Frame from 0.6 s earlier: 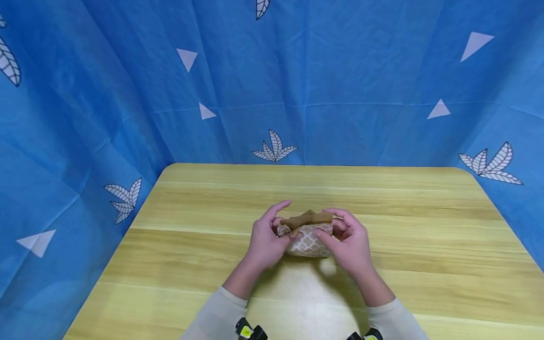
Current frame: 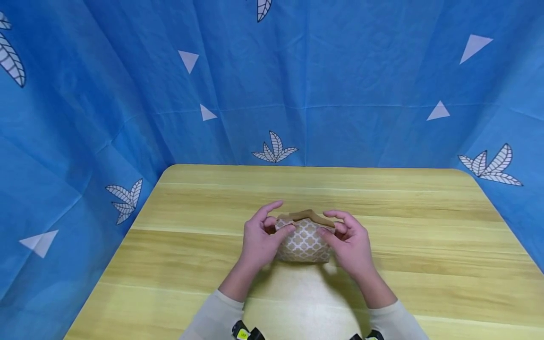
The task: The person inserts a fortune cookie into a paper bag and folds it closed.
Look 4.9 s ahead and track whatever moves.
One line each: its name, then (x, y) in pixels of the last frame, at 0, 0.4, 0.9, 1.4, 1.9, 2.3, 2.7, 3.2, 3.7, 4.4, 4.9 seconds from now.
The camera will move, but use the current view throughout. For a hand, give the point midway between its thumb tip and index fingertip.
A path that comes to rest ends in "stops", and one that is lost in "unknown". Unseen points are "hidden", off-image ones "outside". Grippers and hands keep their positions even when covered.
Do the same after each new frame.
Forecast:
patterned paper bag: (304, 239) (303, 242) (304, 245) (303, 246) (303, 247) (303, 249) (305, 251) (305, 255) (304, 257) (300, 251) (300, 251)
left hand: (290, 214) (292, 216) (295, 215) (295, 217) (294, 224) (294, 224) (297, 220) (301, 218) (300, 215) (292, 213) (296, 215)
right hand: (323, 221) (327, 222) (328, 223) (327, 226) (322, 225) (318, 226) (320, 223) (313, 220) (318, 221) (334, 220) (319, 220)

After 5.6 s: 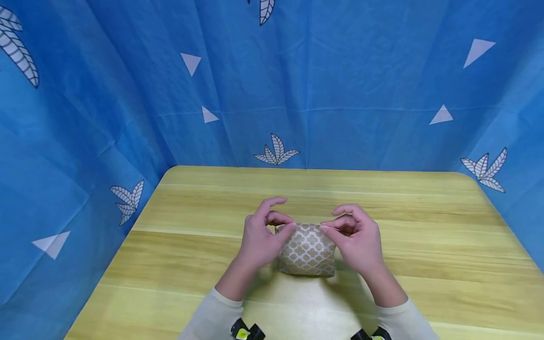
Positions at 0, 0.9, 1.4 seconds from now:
left hand: (293, 212) (284, 201) (286, 211)
right hand: (327, 222) (335, 212) (329, 218)

